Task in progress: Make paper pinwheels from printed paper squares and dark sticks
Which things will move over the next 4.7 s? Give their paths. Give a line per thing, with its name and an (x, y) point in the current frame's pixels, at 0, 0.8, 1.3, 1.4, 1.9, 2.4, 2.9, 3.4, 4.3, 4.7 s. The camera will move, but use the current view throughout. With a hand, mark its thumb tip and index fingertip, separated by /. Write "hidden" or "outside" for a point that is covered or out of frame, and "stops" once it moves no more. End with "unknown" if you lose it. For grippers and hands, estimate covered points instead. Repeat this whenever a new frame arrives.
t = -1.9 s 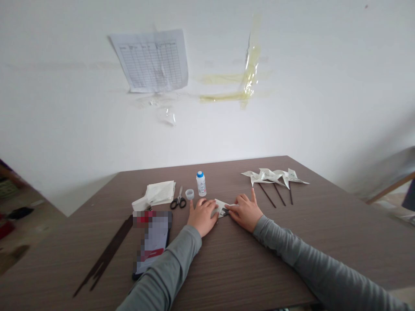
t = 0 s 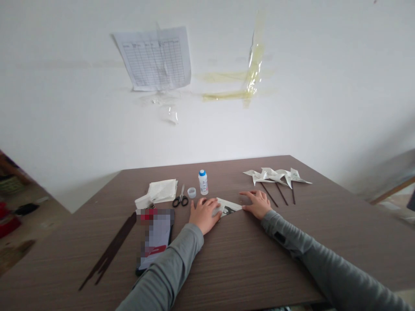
left hand: (219, 213)/(223, 207) (219, 213)/(223, 207) (218, 213)/(222, 207) (218, 213)/(222, 207) (218, 213)/(221, 207) (217, 212)/(223, 207) (222, 213)/(224, 206) (224, 213)/(224, 205) (212, 217)/(219, 207) (206, 218)/(214, 207)
right hand: (243, 207)/(238, 194) (235, 207)/(235, 203) (230, 211)/(234, 201) (232, 211)/(234, 200) (245, 207)/(239, 199) (232, 206)/(226, 202) (228, 211)/(222, 204) stops

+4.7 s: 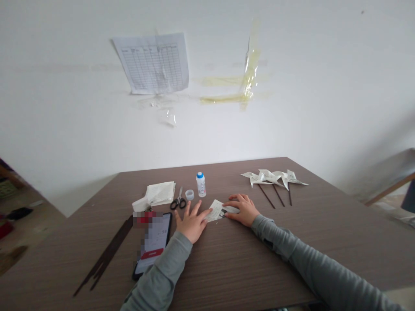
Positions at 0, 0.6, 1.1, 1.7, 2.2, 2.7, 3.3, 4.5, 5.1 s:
left hand: (203, 220)/(211, 209) (196, 222)/(206, 207) (197, 219)/(207, 203) (218, 216)/(217, 203) (214, 218)/(214, 204) (202, 221)/(207, 209) (197, 222)/(205, 209) (216, 218)/(215, 207) (202, 221)/(206, 211)
right hand: (224, 215)/(220, 206) (224, 214)/(220, 206) (225, 214)/(221, 206) (221, 216)/(220, 206) (224, 216)/(221, 206) (230, 216)/(222, 207) (240, 213)/(225, 208) (222, 215)/(221, 209) (235, 212)/(230, 206)

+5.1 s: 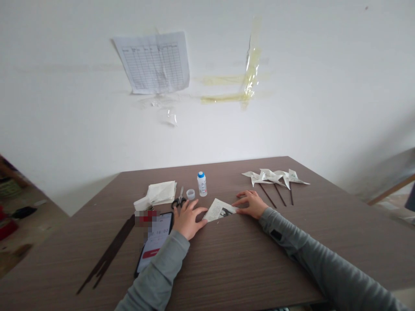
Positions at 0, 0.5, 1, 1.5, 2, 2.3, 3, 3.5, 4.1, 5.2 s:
printed paper square: (219, 210) (219, 209) (218, 209) (218, 209) (218, 208) (218, 207) (218, 209) (220, 210) (222, 219) (219, 214)
left hand: (203, 221)/(207, 210) (196, 222)/(203, 211) (204, 219)/(207, 209) (204, 218)/(209, 211) (203, 218)/(209, 210) (202, 219)/(210, 211) (203, 220)/(208, 214) (204, 211)/(207, 217) (207, 222)/(208, 216) (214, 222)/(215, 205)
right hand: (236, 211)/(231, 206) (242, 211)/(231, 206) (231, 209)/(227, 202) (230, 210)/(226, 205) (230, 210)/(226, 205) (230, 210)/(226, 204) (233, 209)/(231, 210) (230, 206)/(230, 210) (228, 218)/(231, 214) (226, 217)/(218, 205)

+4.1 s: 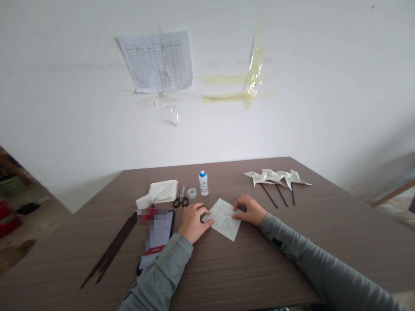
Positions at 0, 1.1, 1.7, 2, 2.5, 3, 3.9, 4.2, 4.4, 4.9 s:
printed paper square: (224, 218) (221, 213) (221, 212) (222, 210) (223, 211) (223, 210) (222, 210) (223, 209) (225, 210) (229, 211)
black-handled scissors: (181, 198) (181, 198) (181, 198) (181, 198) (181, 198) (183, 199) (190, 199) (198, 198) (207, 200) (222, 202)
left hand: (209, 221)/(210, 215) (216, 221)/(218, 204) (213, 219)/(207, 203) (214, 219)/(205, 204) (191, 208)/(188, 202) (182, 209)/(188, 205) (187, 206)/(191, 206) (196, 207)/(201, 209) (205, 212)/(210, 212) (220, 213)/(224, 215)
right hand: (230, 217)/(233, 213) (228, 216)/(220, 204) (227, 216)/(226, 200) (230, 214)/(228, 198) (229, 215)/(228, 198) (231, 211)/(228, 198) (238, 205)/(232, 202) (237, 205)/(236, 206) stops

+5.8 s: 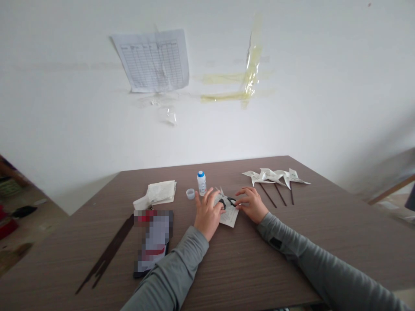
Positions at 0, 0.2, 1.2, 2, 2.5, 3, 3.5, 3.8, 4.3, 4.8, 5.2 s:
printed paper square: (228, 213) (227, 213) (227, 213) (225, 210) (223, 207) (226, 208) (227, 210) (226, 202) (225, 199) (226, 198) (220, 196)
black-handled scissors: (225, 200) (225, 200) (227, 204) (232, 202) (238, 198) (237, 197) (237, 197) (239, 195) (242, 192) (242, 190) (242, 189)
left hand: (218, 209)/(222, 210) (218, 209)/(222, 211) (218, 209)/(219, 206) (212, 213)/(209, 209) (210, 214)/(209, 210) (205, 209)/(211, 211) (205, 207)/(212, 209) (203, 207)/(205, 203) (215, 211)/(216, 212) (217, 210)/(216, 213) (219, 209)/(214, 210)
right hand: (235, 207)/(234, 208) (234, 208)/(233, 209) (228, 210)/(237, 214) (236, 204)/(235, 206) (242, 202)/(236, 197) (242, 201)/(236, 195) (242, 204)/(236, 199) (242, 201)/(239, 197) (242, 198)/(239, 194) (238, 196)/(240, 194) (240, 194)/(240, 194)

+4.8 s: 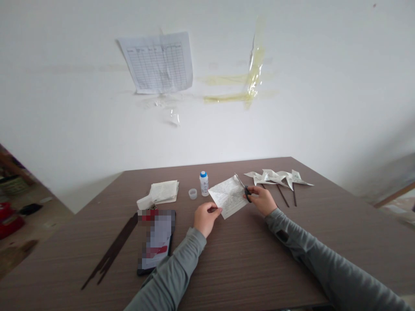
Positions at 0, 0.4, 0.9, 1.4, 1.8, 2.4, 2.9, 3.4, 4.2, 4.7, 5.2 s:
printed paper square: (229, 197) (223, 195) (215, 198) (215, 191) (211, 186) (207, 182) (201, 180) stops
black-handled scissors: (245, 189) (245, 188) (240, 195) (244, 195) (241, 198) (235, 210) (229, 211) (226, 215) stops
left hand: (220, 209)/(219, 212) (222, 208)/(217, 208) (215, 214)/(211, 208) (218, 207)/(213, 204) (218, 202)/(210, 202) (215, 196)/(206, 199) (211, 193)/(202, 196) stops
right hand: (241, 195)/(243, 193) (244, 193)/(243, 193) (239, 201)/(239, 200) (240, 201)/(242, 200) (235, 207)/(241, 196) (229, 210)/(226, 209) (222, 216)/(226, 213) (221, 220)/(223, 217) stops

